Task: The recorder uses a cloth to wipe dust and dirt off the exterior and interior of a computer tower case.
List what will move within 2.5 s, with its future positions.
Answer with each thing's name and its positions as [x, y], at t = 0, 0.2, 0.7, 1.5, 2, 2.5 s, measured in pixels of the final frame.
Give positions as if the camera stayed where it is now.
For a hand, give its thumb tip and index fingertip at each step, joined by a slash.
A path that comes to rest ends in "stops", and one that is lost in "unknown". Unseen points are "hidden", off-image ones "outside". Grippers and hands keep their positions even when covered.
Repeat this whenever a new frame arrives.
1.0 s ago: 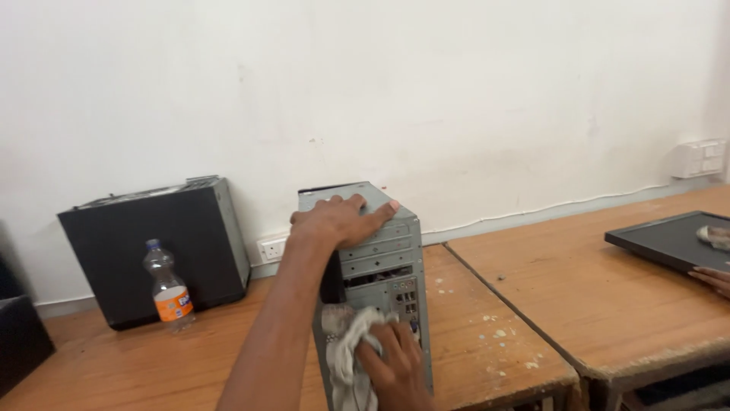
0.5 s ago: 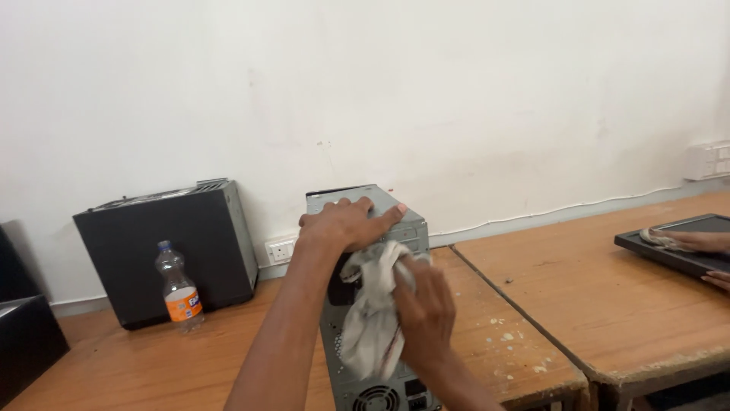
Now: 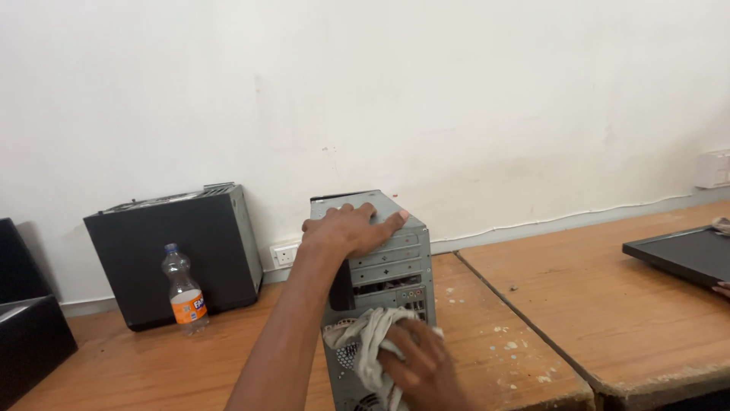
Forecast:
grey cleaning cloth: [372, 346] [417, 265] outside outside [354, 359] [377, 355]
left hand: [405, 216]/[370, 213] [404, 215]/[369, 215] [410, 227]/[368, 218] stops
right hand: [383, 361]/[379, 349] [404, 271]/[416, 256] outside outside [371, 361]/[364, 355] outside/[381, 406]

